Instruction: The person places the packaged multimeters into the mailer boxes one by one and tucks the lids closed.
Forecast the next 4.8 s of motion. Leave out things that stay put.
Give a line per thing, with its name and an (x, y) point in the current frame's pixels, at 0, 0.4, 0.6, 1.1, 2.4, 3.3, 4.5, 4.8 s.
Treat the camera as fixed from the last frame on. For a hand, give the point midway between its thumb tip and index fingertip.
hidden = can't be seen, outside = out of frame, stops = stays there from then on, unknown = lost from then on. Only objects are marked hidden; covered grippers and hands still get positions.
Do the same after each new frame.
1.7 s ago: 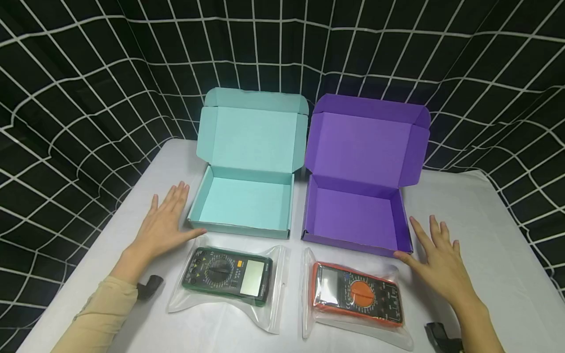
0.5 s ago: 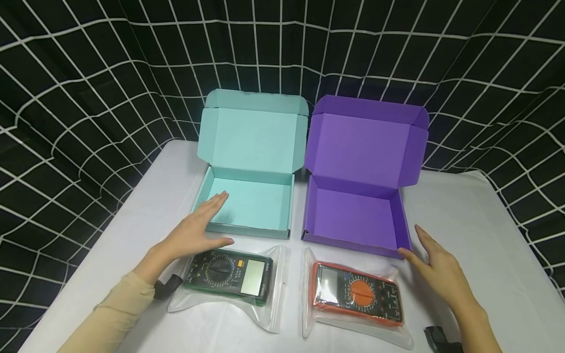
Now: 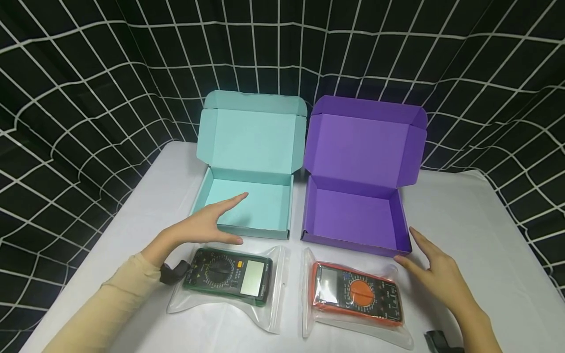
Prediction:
left hand: (251, 217) (281, 221) (293, 220) (310, 218) (315, 214) stops
right hand: (410, 240) (406, 244) (401, 247) (388, 258) (356, 284) (350, 293) stops

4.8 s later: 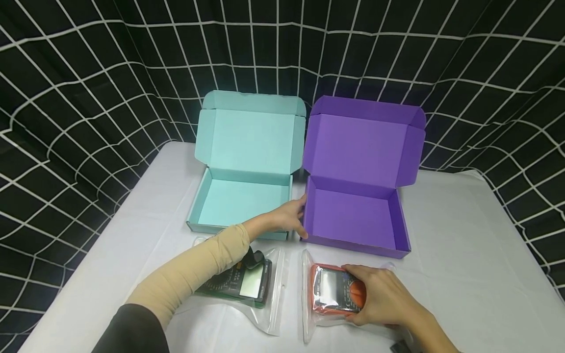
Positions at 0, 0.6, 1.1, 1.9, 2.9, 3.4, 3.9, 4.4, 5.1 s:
orange multimeter in clear bag: (354, 296) (362, 288) (367, 276) (372, 240) (366, 207) (361, 207) (356, 210) (353, 213) (353, 214)
right hand: (350, 293) (360, 285) (364, 272) (370, 238) (362, 204) (358, 202) (353, 206) (350, 211) (351, 211)

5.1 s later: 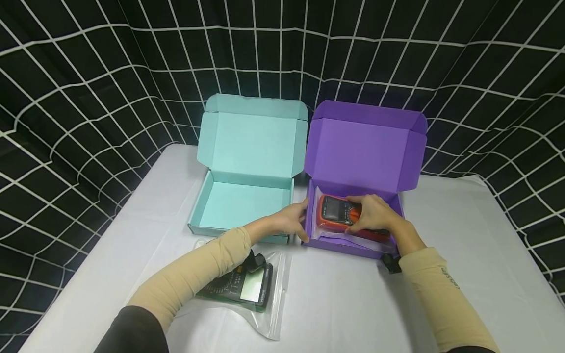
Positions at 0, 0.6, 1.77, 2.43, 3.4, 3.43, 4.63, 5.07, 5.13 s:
orange multimeter in clear bag: (354, 218) (357, 220) (361, 228) (361, 228) (361, 228) (361, 228) (361, 228) (361, 228) hidden
purple mailer box: (359, 186) (359, 186) (363, 189) (365, 187) (368, 209) (369, 210) (366, 220) (362, 222) (362, 222)
left hand: (315, 218) (321, 214) (315, 154) (316, 162) (315, 180) (315, 180) (318, 184) (322, 201) (321, 203)
right hand: (352, 215) (354, 210) (434, 168) (438, 175) unknown

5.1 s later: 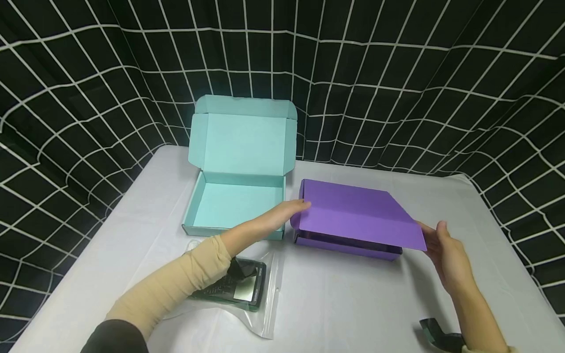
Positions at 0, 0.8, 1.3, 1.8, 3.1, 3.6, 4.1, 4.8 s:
left hand: (312, 202) (310, 220) (306, 232) (306, 236) (307, 232) (306, 230) (306, 235) (302, 230)

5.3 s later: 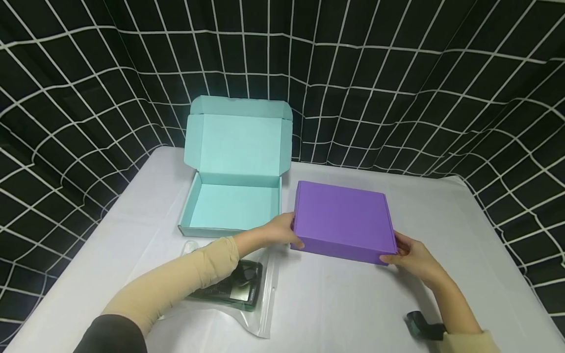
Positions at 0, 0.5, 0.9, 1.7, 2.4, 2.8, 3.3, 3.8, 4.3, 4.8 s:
left hand: (309, 233) (295, 221) (271, 226) (234, 260) (230, 280) stops
right hand: (392, 244) (394, 229) (375, 231) (338, 222) (297, 216) (281, 210) (278, 212) (278, 217) stops

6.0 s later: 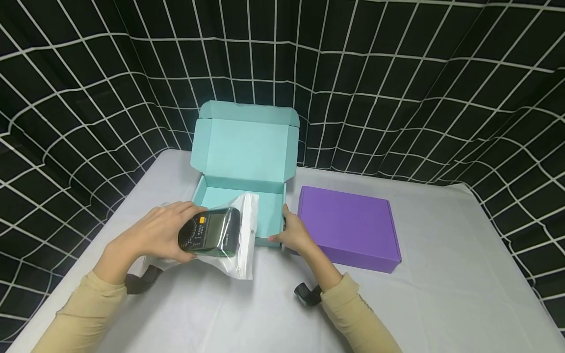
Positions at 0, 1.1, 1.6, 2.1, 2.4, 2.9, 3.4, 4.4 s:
green multimeter in clear bag: (192, 234) (225, 198) (229, 202) (234, 207) stops
left hand: (205, 234) (239, 197) (242, 200) (246, 207) (246, 210) (246, 209) (246, 206) (190, 144)
right hand: (283, 222) (283, 221) (283, 222) (283, 222) (283, 222) (283, 222) (283, 222) (311, 165)

